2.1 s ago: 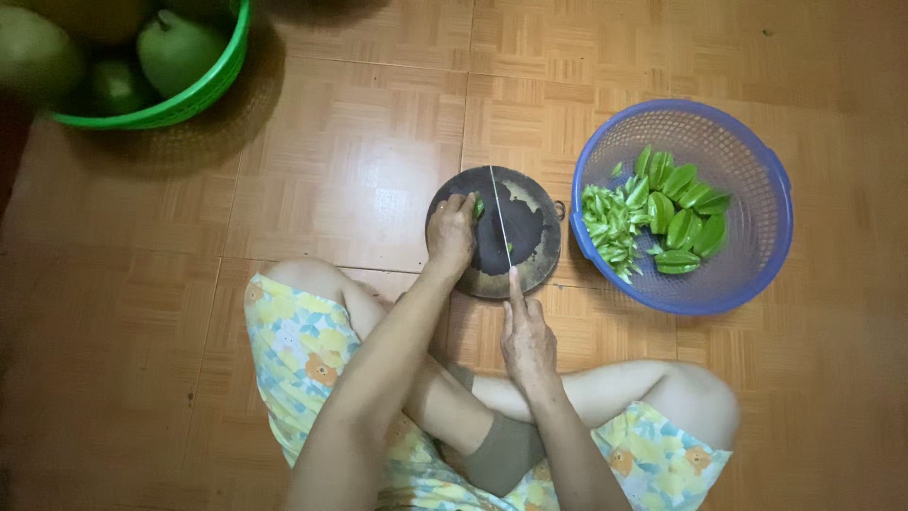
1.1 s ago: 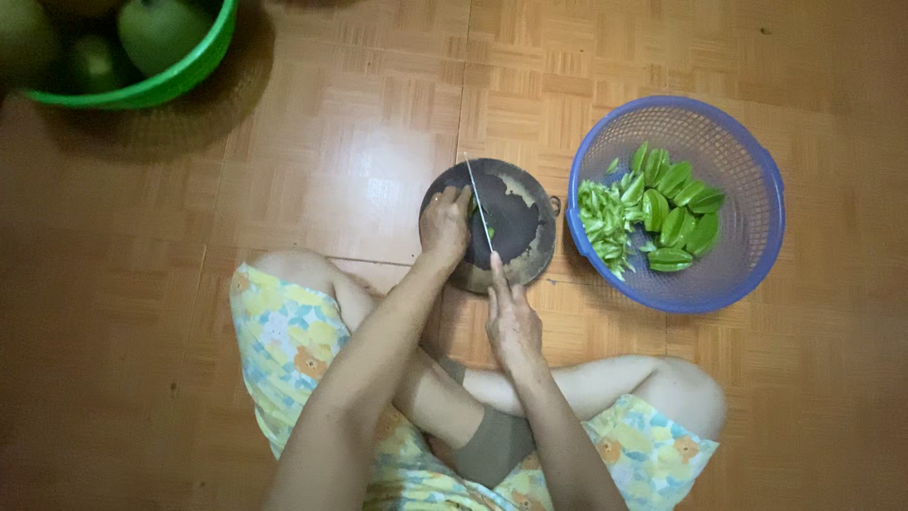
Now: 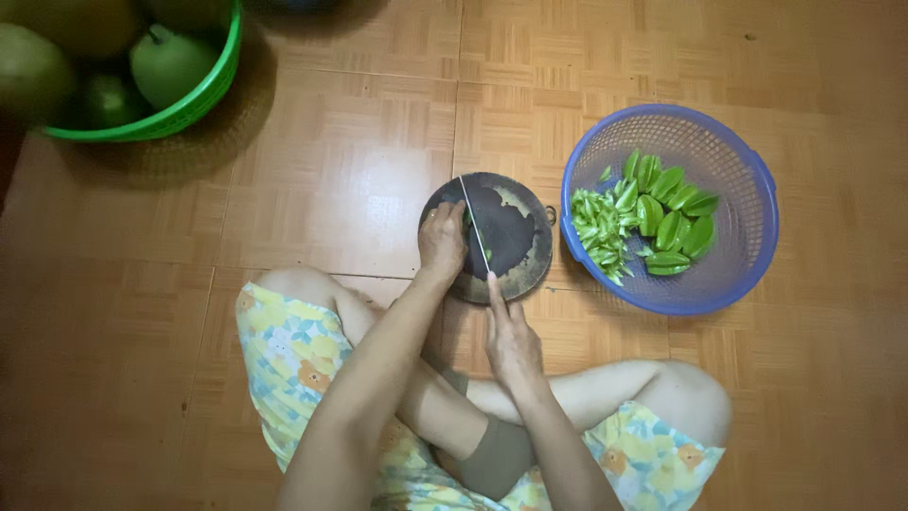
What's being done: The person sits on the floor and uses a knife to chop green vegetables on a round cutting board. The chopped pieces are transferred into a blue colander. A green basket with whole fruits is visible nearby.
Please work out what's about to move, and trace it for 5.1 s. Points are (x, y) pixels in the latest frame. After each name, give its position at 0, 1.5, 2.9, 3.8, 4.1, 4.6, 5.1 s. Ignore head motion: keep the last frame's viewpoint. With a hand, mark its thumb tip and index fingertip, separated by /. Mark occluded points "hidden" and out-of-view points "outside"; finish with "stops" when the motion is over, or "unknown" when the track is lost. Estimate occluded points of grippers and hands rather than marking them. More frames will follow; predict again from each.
kitchen knife with dark handle: (484, 257) (481, 264) (476, 245) (523, 267) (538, 282) (558, 283) (495, 254)
left hand: (455, 222)/(462, 201) (452, 226)/(460, 206) (453, 228)/(459, 209) (482, 248)/(520, 217) (493, 267)/(541, 243) (485, 227)/(487, 203) (455, 225)/(460, 208)
right hand: (487, 313)/(492, 274) (489, 330)/(493, 286) (481, 297)/(484, 257) (536, 320)/(558, 287) (550, 340)/(581, 306) (561, 349)/(583, 315) (494, 297)/(505, 261)

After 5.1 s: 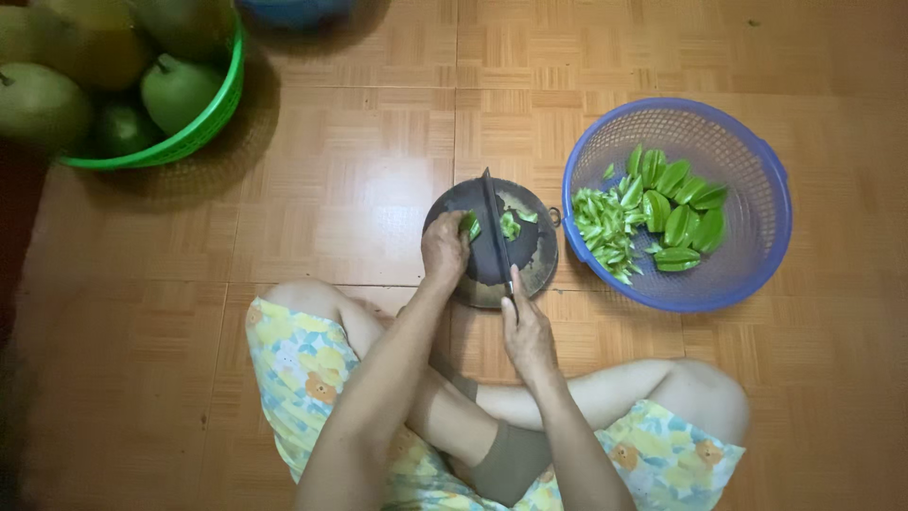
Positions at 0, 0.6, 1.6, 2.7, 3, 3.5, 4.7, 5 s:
kitchen knife with dark handle: (502, 257) (484, 250) (493, 258) (488, 258) (480, 233) (494, 267) (489, 268) (480, 245)
right hand: (503, 300)/(512, 264) (488, 304)/(491, 265) (500, 312)/(501, 273) (495, 312)/(495, 273) (488, 287)/(486, 246) (501, 327)/(505, 285) (494, 326)/(497, 285) (487, 298)/(488, 258)

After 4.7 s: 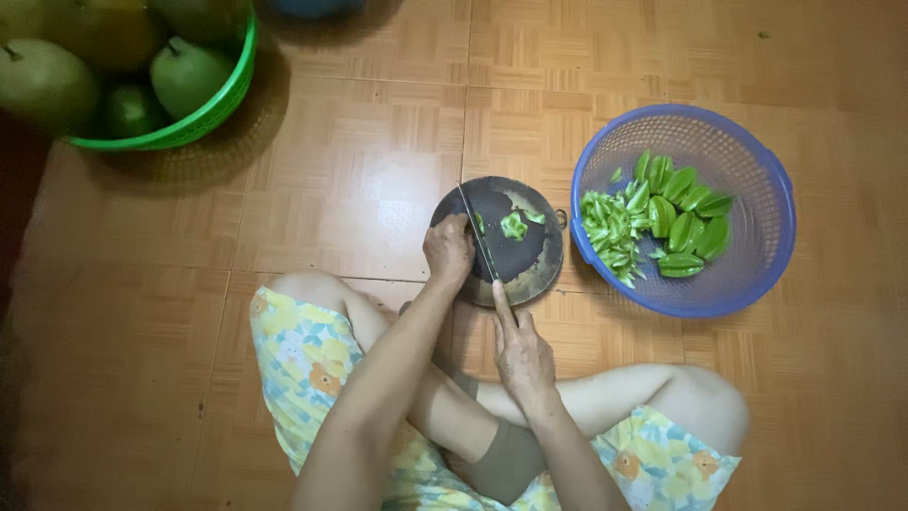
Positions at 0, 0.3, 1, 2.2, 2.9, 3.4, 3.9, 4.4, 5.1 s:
kitchen knife with dark handle: (491, 267) (483, 244) (523, 266) (567, 290) (550, 294) (489, 290) (519, 241) (492, 273) (484, 248)
green starfruit chunk: (470, 227) (470, 230) (464, 228) (464, 228) (450, 218) (440, 212) (463, 225) (464, 235) (468, 233)
left hand: (464, 231)/(467, 225) (464, 232)/(470, 221) (516, 254)/(533, 229) (493, 274)/(493, 248) (484, 233)/(481, 214) (435, 214)/(432, 202) (452, 220)/(453, 212) (463, 237)/(465, 227) (465, 233)/(469, 222)
right hand: (494, 325)/(498, 284) (488, 297)/(490, 257) (536, 309)/(566, 274) (575, 352)/(604, 326) (552, 354)/(570, 327) (500, 341)/(512, 309) (524, 292)/(537, 257) (502, 336)/(500, 297) (487, 302)/(491, 261)

